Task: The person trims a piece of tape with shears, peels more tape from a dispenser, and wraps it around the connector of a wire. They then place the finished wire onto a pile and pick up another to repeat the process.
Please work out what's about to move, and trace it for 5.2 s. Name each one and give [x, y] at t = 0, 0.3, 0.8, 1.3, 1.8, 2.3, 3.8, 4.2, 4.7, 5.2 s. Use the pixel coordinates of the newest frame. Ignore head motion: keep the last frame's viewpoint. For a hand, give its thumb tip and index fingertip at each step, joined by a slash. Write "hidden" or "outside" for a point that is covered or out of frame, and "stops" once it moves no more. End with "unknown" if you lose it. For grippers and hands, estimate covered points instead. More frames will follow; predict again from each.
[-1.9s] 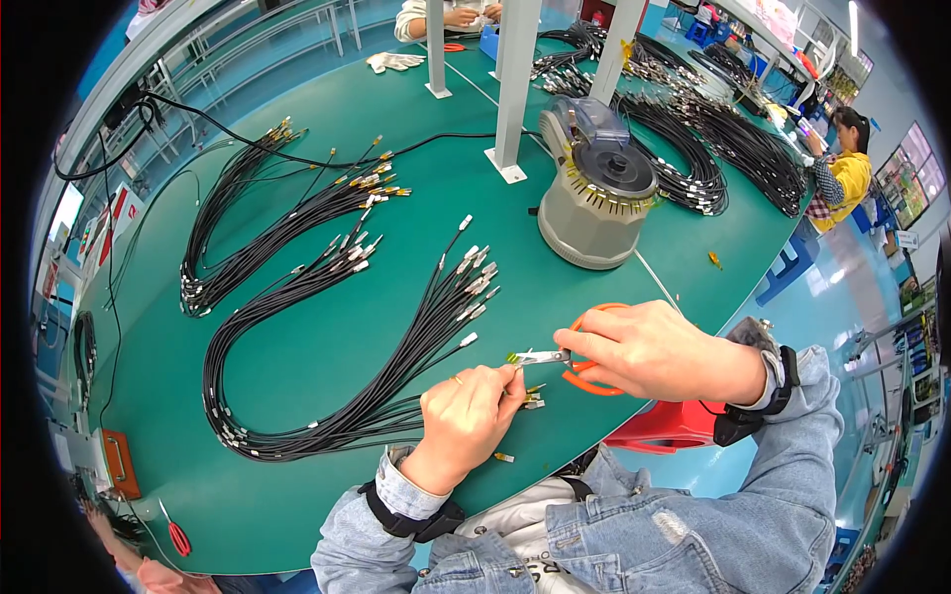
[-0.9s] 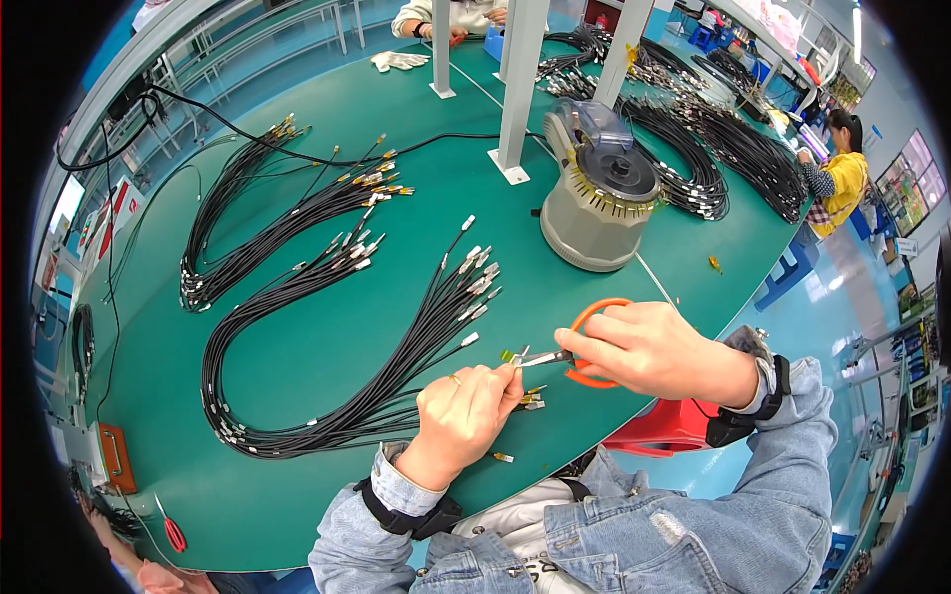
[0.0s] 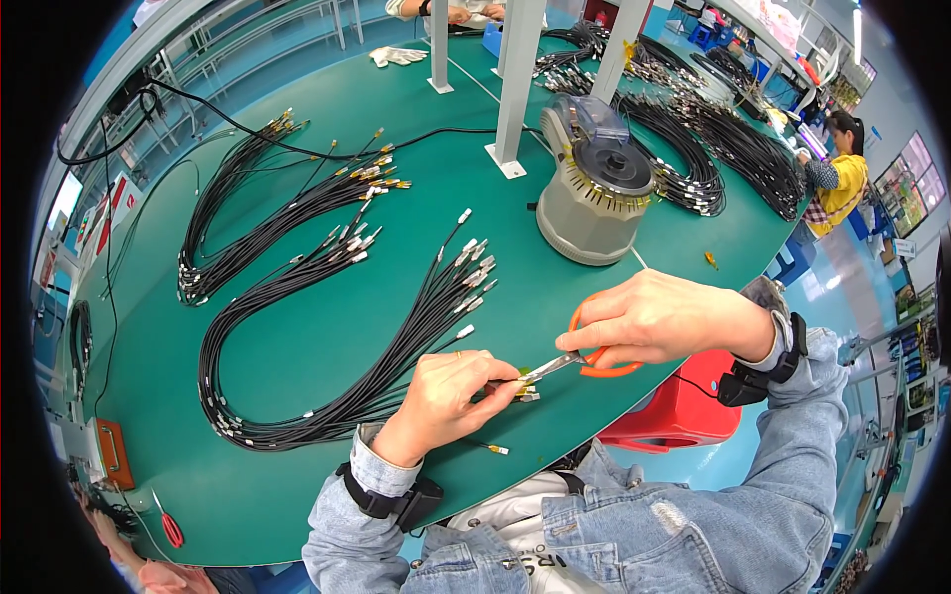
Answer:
orange-handled scissors: [581, 355] [580, 357] [578, 357] [581, 343] [584, 340] [648, 275] [666, 259] stops
black cable with metal connector: [505, 385] [507, 384] [521, 380] [533, 385] [523, 376] [473, 328] [468, 320] [469, 323] [469, 330] [469, 331]
piece of yellow tape: [523, 376] [523, 372] [525, 373] [530, 376] [518, 362] [479, 325] [471, 316] [472, 317] stops
left hand: [518, 382]/[510, 378] [512, 381]/[507, 380] [513, 384]/[510, 379] [513, 389]/[516, 382] [504, 381]/[513, 372] [471, 332]/[469, 333] [467, 330]/[463, 332] [466, 329]/[466, 333] [461, 328]/[475, 341] [462, 326]/[473, 338]
right hand: [604, 367]/[569, 344] [600, 370]/[573, 346] [597, 369]/[575, 342] [601, 359]/[579, 334] [592, 361]/[581, 329] [651, 282]/[652, 263] [486, 322]/[487, 320] stops

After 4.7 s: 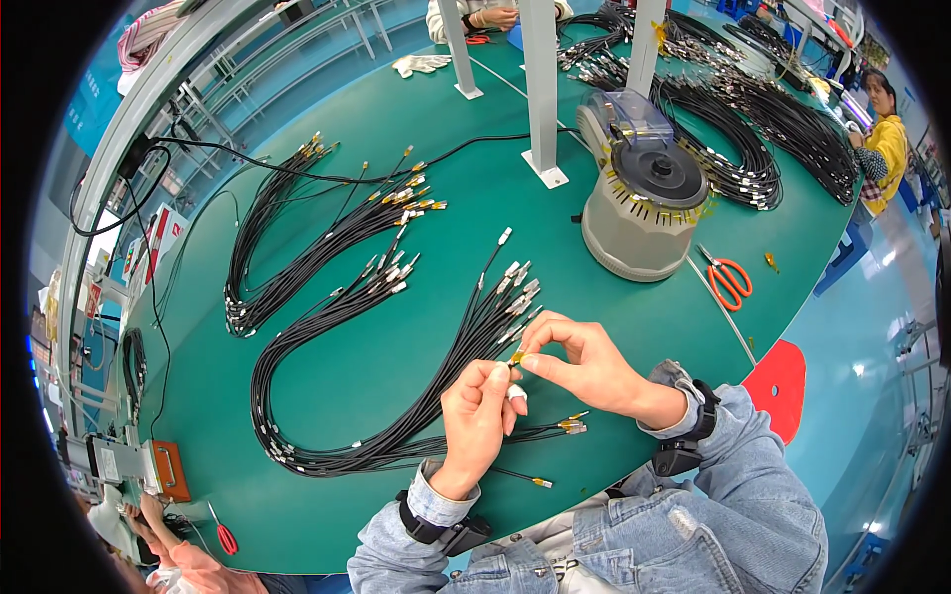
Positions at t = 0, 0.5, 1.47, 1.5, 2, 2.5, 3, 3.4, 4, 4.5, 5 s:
black cable with metal connector: [511, 364] [510, 366] [513, 365] [513, 365] [525, 384] [514, 360] [528, 368] [556, 366] stops
piece of yellow tape: [517, 356] [517, 358] [522, 357] [522, 358] [529, 373] [518, 349] [531, 357] [563, 353] [561, 345] stops
left hand: [500, 367]/[515, 378] [501, 365]/[514, 375] [501, 365]/[517, 382] [502, 365]/[517, 383] [520, 377]/[530, 407] [506, 363]/[521, 374] [519, 372]/[535, 385] [550, 384]/[546, 374] [477, 365]/[467, 362] [494, 383]/[492, 377] [495, 381]/[495, 370]
right hand: [529, 364]/[529, 363] [528, 365]/[529, 364] [529, 365]/[531, 362] [529, 365]/[531, 362] [533, 370]/[530, 378] [536, 344]/[509, 339] [532, 360]/[515, 368] [608, 256]/[589, 259] [722, 207]/[712, 204] [682, 134]/[681, 141] [693, 120]/[692, 125]

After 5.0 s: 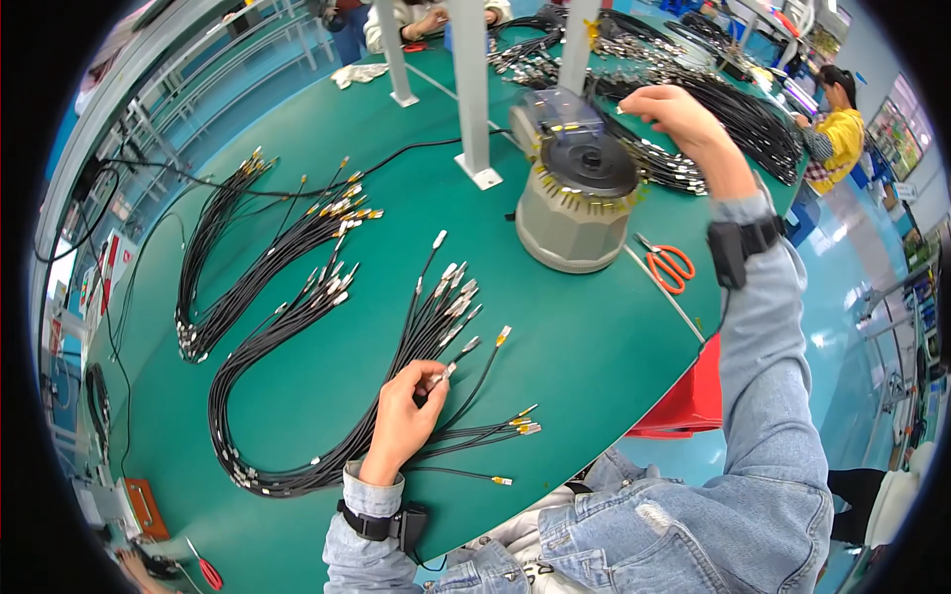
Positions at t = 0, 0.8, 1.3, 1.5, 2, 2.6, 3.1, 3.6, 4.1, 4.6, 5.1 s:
black cable with metal connector: [443, 377] [427, 377] [427, 383] [439, 348] [433, 362] [436, 362] [437, 362] [434, 366] [431, 381] stops
piece of yellow tape: hidden [475, 310] [493, 315] [468, 345] [441, 363] [441, 361] [441, 363] [437, 364] stops
left hand: [442, 385]/[442, 374] [424, 392]/[424, 377] [442, 377]/[437, 371] [437, 362]/[439, 354] [427, 371]/[436, 359] [430, 373]/[436, 361] [430, 377]/[434, 363] [427, 373]/[433, 372] [413, 370]/[424, 381] [429, 376]/[427, 372] [425, 379]/[432, 379]
right hand: [624, 113]/[623, 117] [482, 313]/[478, 313] [499, 322]/[494, 315] [473, 356]/[466, 347] [442, 366]/[441, 362] [439, 363]/[442, 360] [440, 363]/[442, 362] stops

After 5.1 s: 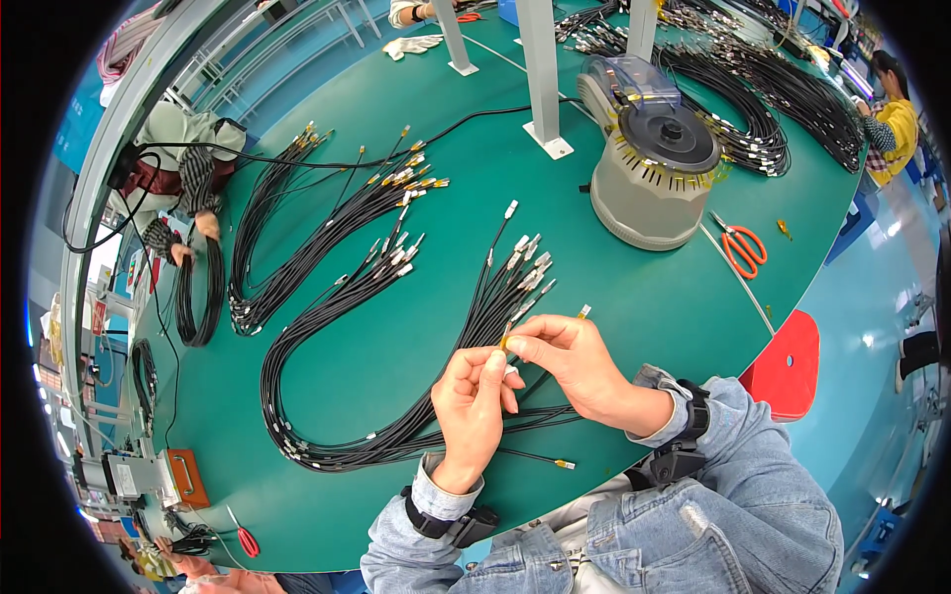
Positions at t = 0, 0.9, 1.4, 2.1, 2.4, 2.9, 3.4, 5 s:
black cable with metal connector: [502, 350] [506, 361] [507, 363] [572, 398] [572, 398] [572, 398] [572, 398] hidden
piece of yellow tape: [504, 343] [507, 357] [508, 356] [584, 396] [584, 396] [584, 396] [584, 396] hidden
piece of yellow tape: hidden hidden hidden hidden hidden hidden [526, 321] [510, 336]
left hand: [495, 356]/[503, 356] [498, 361]/[516, 376] [499, 368]/[517, 380] [548, 384]/[550, 374] [516, 359]/[511, 353] [510, 355]/[504, 348] [495, 351]/[501, 351] [512, 353]/[512, 337]
right hand: [516, 344]/[508, 344] [514, 357]/[513, 366] [517, 344]/[503, 365] [726, 99]/[716, 105] [692, 108]/[694, 116] [703, 80]/[698, 83] [534, 327]/[529, 324] [518, 343]/[517, 338]

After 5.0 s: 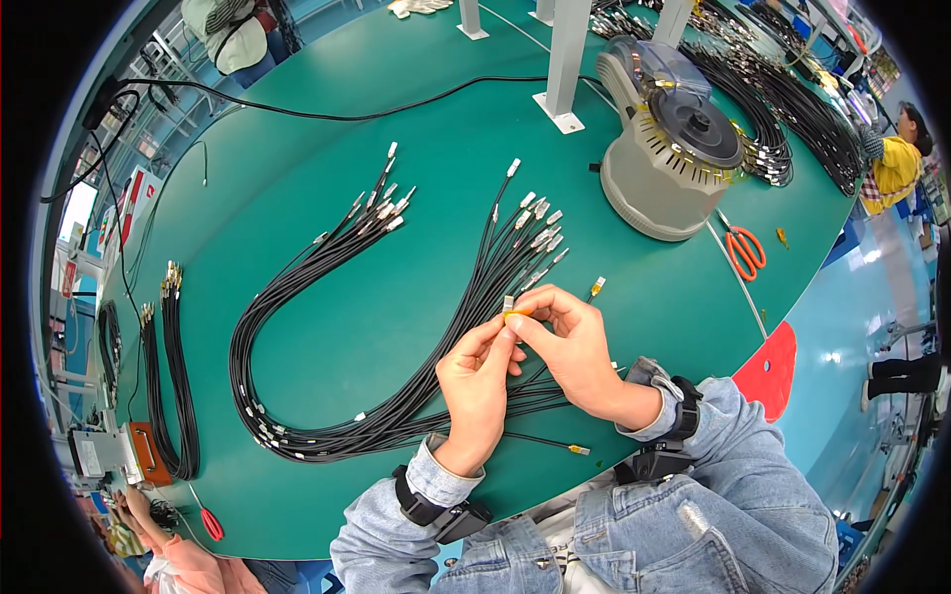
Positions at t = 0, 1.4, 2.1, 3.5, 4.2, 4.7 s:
left hand: [510, 333]/[510, 314] [482, 317]/[499, 335] [499, 330]/[503, 330] [495, 330]/[497, 327] [494, 333]/[504, 337] [498, 334]/[515, 350]
right hand: [518, 322]/[517, 316] [519, 326]/[513, 329] [520, 320]/[512, 325] [521, 330]/[516, 341] [519, 327]/[516, 334] [517, 329]/[510, 336]

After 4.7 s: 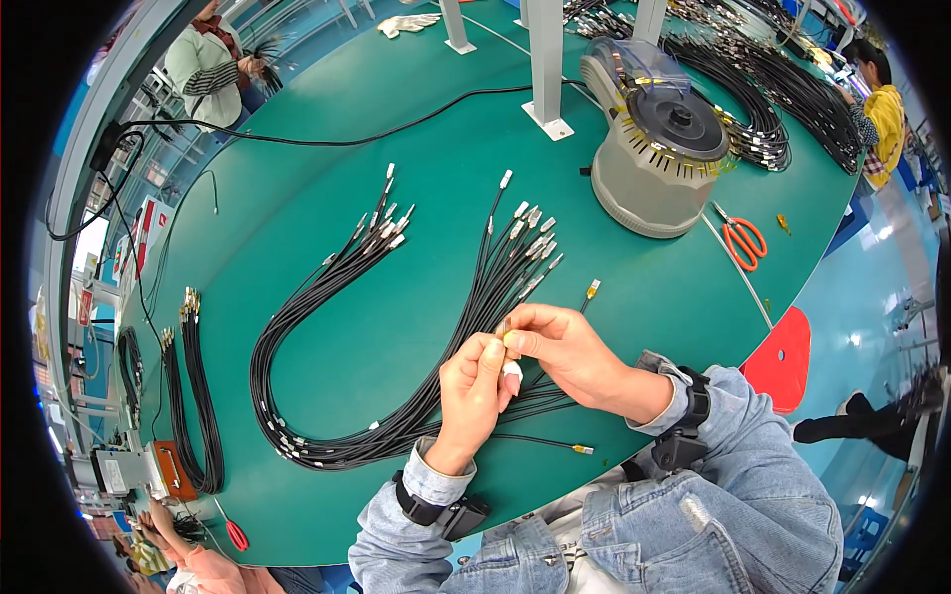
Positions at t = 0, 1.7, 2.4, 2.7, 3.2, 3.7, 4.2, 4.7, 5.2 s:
black cable with metal connector: [502, 339] [543, 354] stops
piece of yellow tape: [507, 337] [555, 349] stops
piece of yellow tape: hidden hidden hidden hidden hidden hidden [710, 114] [715, 101] [730, 89]
left hand: [495, 341]/[513, 355] [516, 333]/[509, 324] [516, 309]/[511, 297] [513, 311]/[506, 306] [508, 310]/[498, 309] [502, 316]/[501, 303] [499, 309]/[500, 298] [503, 306]/[498, 300] [515, 304]/[514, 296]
right hand: [512, 335]/[506, 342] [734, 99]/[734, 113] [727, 81]/[728, 91] [682, 171]/[676, 184] [704, 153]/[692, 161] [706, 104]/[712, 114] [714, 111]/[715, 115] [722, 97]/[720, 101] [737, 93]/[725, 95]

